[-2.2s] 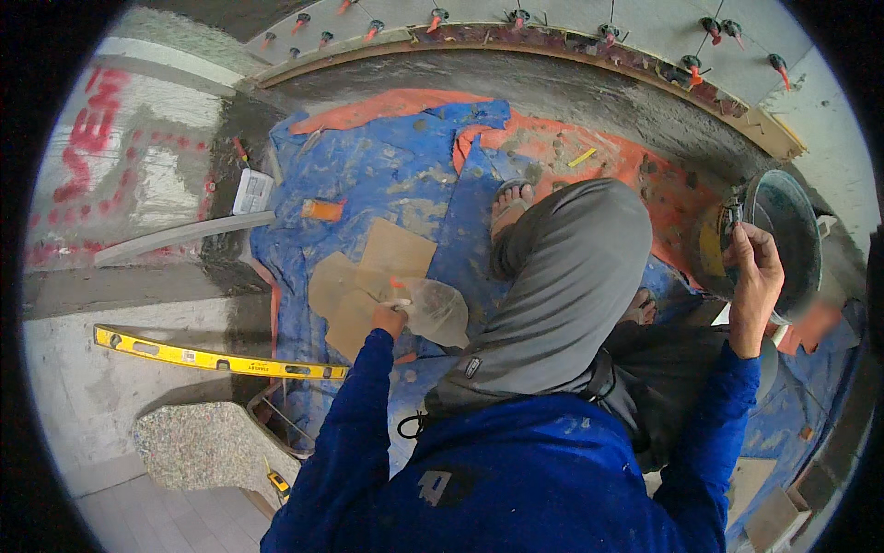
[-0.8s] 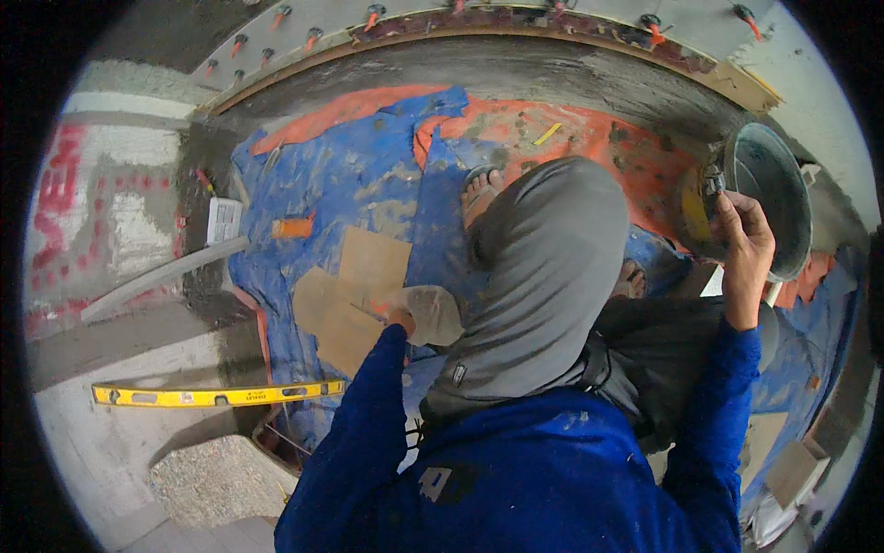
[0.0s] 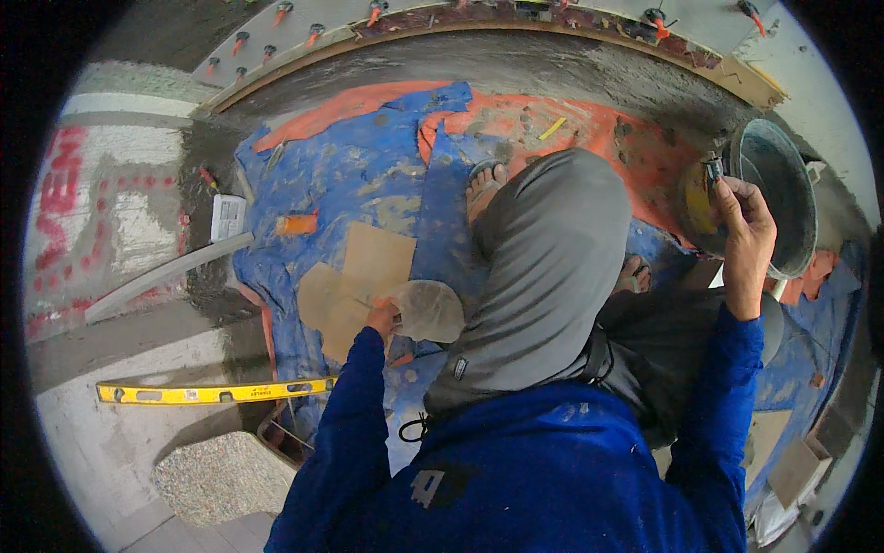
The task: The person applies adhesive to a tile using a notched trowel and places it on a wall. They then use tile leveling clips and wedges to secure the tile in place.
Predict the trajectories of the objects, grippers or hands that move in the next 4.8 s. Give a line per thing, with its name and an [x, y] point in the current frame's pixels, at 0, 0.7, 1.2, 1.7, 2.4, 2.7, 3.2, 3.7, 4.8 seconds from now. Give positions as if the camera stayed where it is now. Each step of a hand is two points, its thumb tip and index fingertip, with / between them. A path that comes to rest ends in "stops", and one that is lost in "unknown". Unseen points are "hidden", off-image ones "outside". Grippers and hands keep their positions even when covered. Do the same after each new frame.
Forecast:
black tile leveling clip with red stem: [713, 170] [655, 93] [678, 43] [648, 9] [636, 48] [611, 50] [614, 75] [635, 67] [664, 66]
handful of black and red tile leveling clips: [394, 319] [306, 188] [631, 23] [604, 6] hidden hidden hidden hidden [604, 91]
left hand: [398, 310]/[400, 309] [274, 157]/[302, 140] [670, 38]/[666, 25] [652, 20]/[638, 4] [625, 67]/[618, 47] [601, 65]/[589, 45] [604, 98]/[594, 83] [613, 76]/[627, 61] [579, 36]/[615, 65]
right hand: [721, 186]/[716, 186] [673, 125]/[677, 124] [683, 63]/[678, 64] [662, 33]/[665, 28] [652, 51]/[648, 50] [667, 74]/[676, 66] [631, 71]/[636, 69] [653, 63]/[655, 78] [688, 56]/[680, 76]

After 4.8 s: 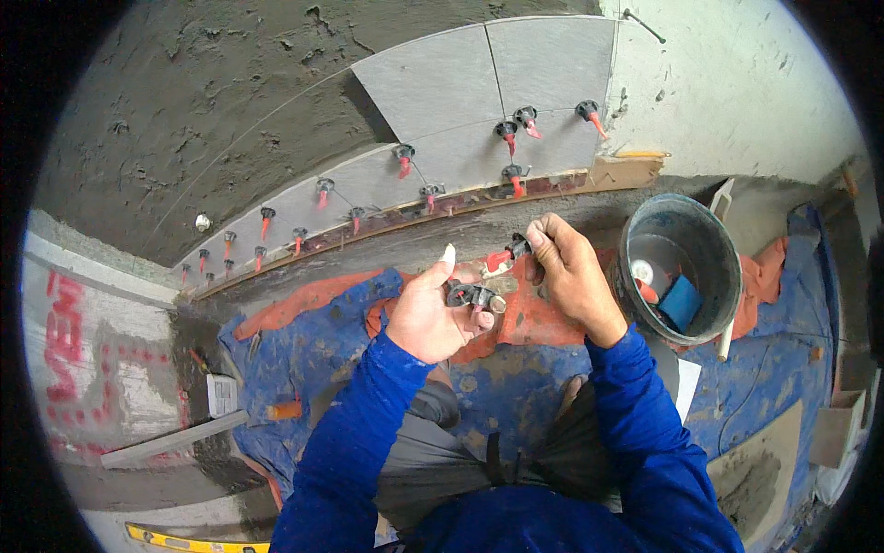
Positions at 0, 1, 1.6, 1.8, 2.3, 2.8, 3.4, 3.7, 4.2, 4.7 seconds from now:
black tile leveling clip with red stem: [510, 252] [483, 253] [481, 253] [477, 257] [486, 253] [480, 208] [483, 149] [494, 128] [519, 118] [489, 151]
handful of black and red tile leveling clips: [470, 296] [469, 303] [452, 275] [443, 270] [447, 268] [433, 217] [448, 173] [456, 152] [483, 145] hidden
left hand: [440, 250]/[472, 269] [457, 258]/[480, 251] [474, 266]/[480, 241] [468, 257]/[471, 233] [475, 261]/[475, 233] [460, 204]/[463, 189] [482, 149]/[488, 159] [487, 133]/[489, 144] [504, 129]/[515, 129] [467, 149]/[476, 157]
right hand: [528, 230]/[529, 249] [472, 288]/[496, 258] [493, 274]/[497, 260] [486, 279]/[492, 263] [509, 249]/[500, 246] [498, 215]/[492, 228] [495, 155]/[484, 167] [495, 152]/[502, 152] [527, 135]/[525, 138] [497, 163]/[493, 168]

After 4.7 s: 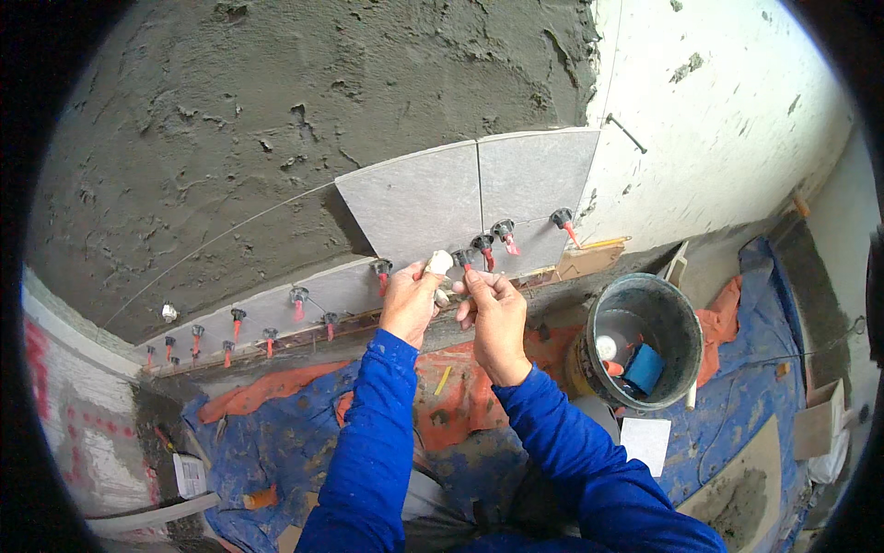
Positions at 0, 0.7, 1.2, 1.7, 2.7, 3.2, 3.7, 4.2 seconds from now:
black tile leveling clip with red stem: [464, 260] [462, 260] [462, 256] [462, 257] [461, 245] stops
handful of black and red tile leveling clips: hidden hidden hidden [401, 244] hidden hidden hidden [446, 287]
left hand: [442, 258]/[449, 264] [453, 253]/[462, 266] [431, 238]/[424, 252] [424, 210]/[419, 233] [426, 237]/[428, 251] [427, 238]/[447, 255] [430, 239]/[442, 248] [442, 241]/[460, 249]
right hand: [473, 274]/[468, 277] [474, 267]/[465, 275] [476, 266]/[466, 271] [472, 265]/[466, 273] [459, 269]/[457, 285] [456, 264]/[473, 265] [459, 255]/[472, 267] [461, 258]/[473, 270]

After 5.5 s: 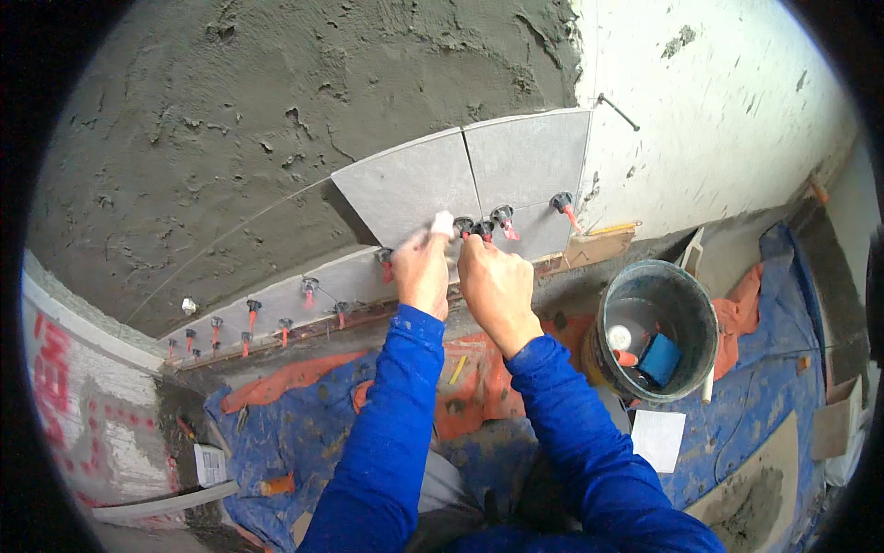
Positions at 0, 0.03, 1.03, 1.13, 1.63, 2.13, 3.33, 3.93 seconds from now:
handful of black and red tile leveling clips: hidden hidden hidden hidden hidden [446, 274] [393, 304] [390, 293]
left hand: [445, 225]/[452, 228] [445, 229]/[454, 232] [465, 223]/[469, 235] [465, 222]/[468, 235] [452, 227]/[453, 231] [433, 239]/[450, 240] [420, 294]/[416, 264] [423, 292]/[419, 257]
right hand: [467, 253]/[475, 258] [467, 253]/[475, 258] [468, 246]/[478, 249] [469, 244]/[479, 246] [468, 247]/[475, 248] [467, 248]/[482, 254] [441, 298]/[437, 292] [438, 291]/[438, 299]

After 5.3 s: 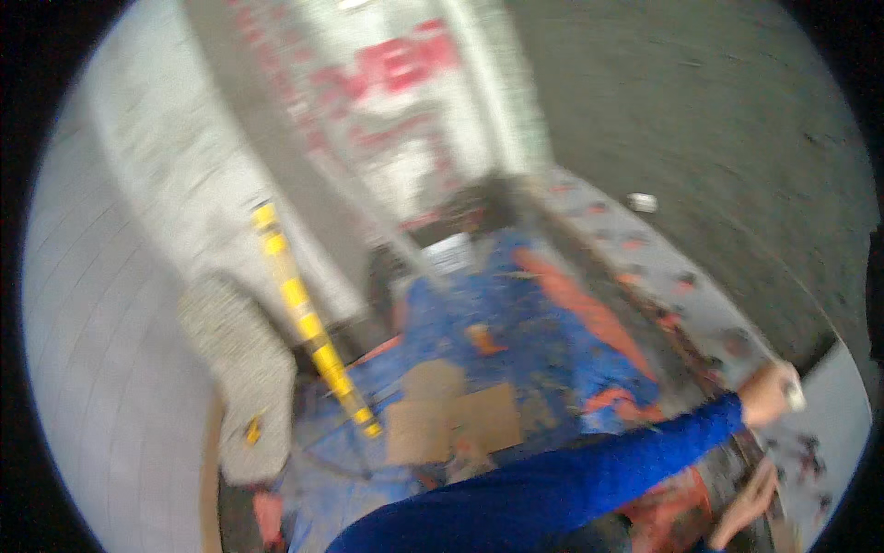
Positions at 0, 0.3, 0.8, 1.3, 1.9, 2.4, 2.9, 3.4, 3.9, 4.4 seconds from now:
mortar-stained tile leveling clip with pink stem: hidden hidden [750, 457] [785, 419] [788, 414] [791, 407] [792, 406] [792, 405] [792, 405] [786, 401]
handful of black and red tile leveling clips: hidden hidden hidden [777, 368] [781, 373] [777, 369] [780, 372] [776, 371] [740, 446] [755, 450]
left hand: [790, 404]/[789, 394] [739, 430]/[744, 427] [753, 432]/[755, 427] [791, 379]/[788, 367] [797, 379]/[792, 371] [792, 379]/[786, 372] [795, 378]/[792, 368] [789, 376]/[782, 372] [770, 402]/[767, 414] [780, 405]/[776, 420]
right hand: [766, 465]/[770, 459] [751, 461]/[746, 457] [742, 467]/[736, 475] [776, 425]/[762, 427] [780, 420]/[765, 426] [784, 411]/[768, 420] [782, 411]/[781, 420] [780, 411]/[776, 424] [788, 409]/[773, 429] [796, 400]/[783, 425]

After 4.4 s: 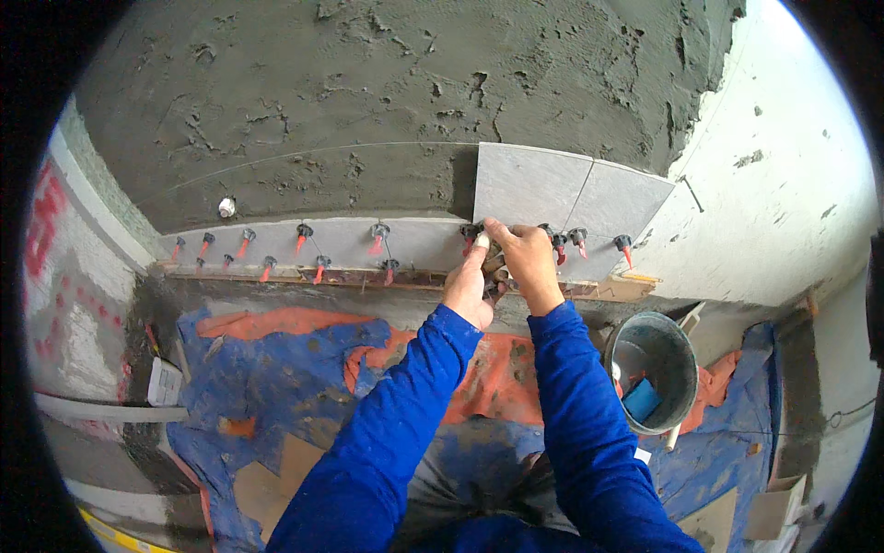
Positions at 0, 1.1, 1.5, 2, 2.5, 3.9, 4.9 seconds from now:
handful of black and red tile leveling clips: [495, 283] [489, 279] [489, 284] [490, 281] [486, 285] [453, 283] [458, 255]
left hand: [480, 237]/[489, 248] [482, 245]/[490, 243] [489, 251]/[495, 252] [486, 246]/[493, 244] [491, 252]/[508, 246] [446, 242]/[453, 250] [461, 220]/[463, 221]
right hand: [490, 221]/[501, 245] [501, 229]/[488, 241] [485, 228]/[509, 233] [498, 227]/[489, 242] [483, 227]/[507, 235] [529, 286]/[543, 264] [525, 250]/[560, 227]

